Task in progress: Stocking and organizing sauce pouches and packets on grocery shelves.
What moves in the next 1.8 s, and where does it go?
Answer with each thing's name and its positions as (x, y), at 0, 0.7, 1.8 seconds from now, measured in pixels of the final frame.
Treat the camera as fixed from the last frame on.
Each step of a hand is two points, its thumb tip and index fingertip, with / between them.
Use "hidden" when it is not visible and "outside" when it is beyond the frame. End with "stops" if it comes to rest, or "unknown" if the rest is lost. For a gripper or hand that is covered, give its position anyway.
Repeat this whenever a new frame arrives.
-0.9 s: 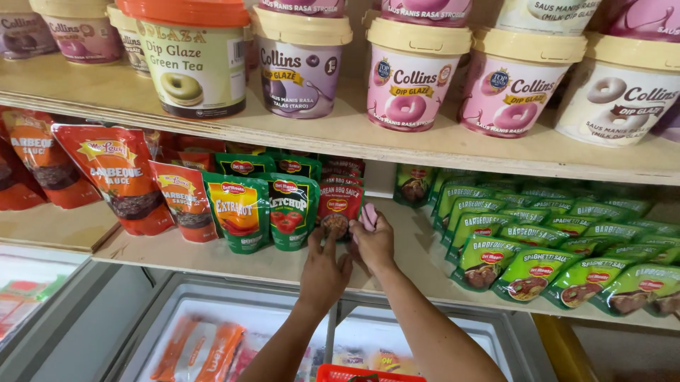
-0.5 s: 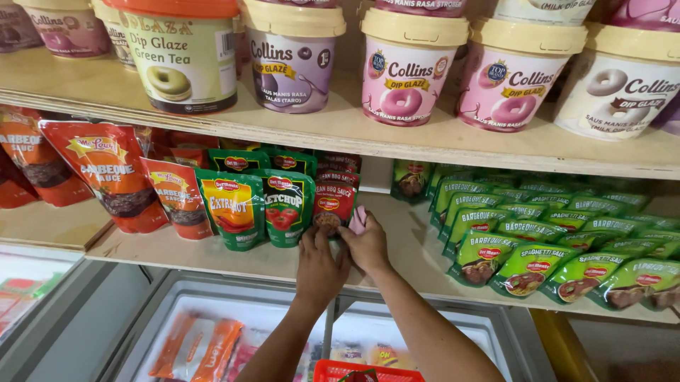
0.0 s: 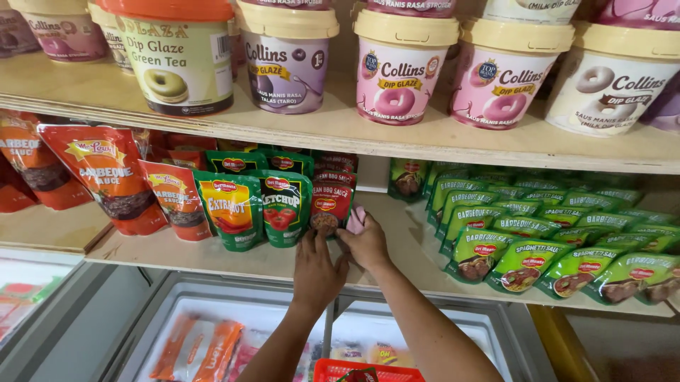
pink cloth: (356, 220) (398, 268) (387, 369)
left hand: (344, 257)/(321, 228) (343, 303)/(346, 287) (349, 358)/(344, 366)
right hand: (338, 231)/(351, 210) (386, 274)/(390, 253) (380, 374)/(381, 366)

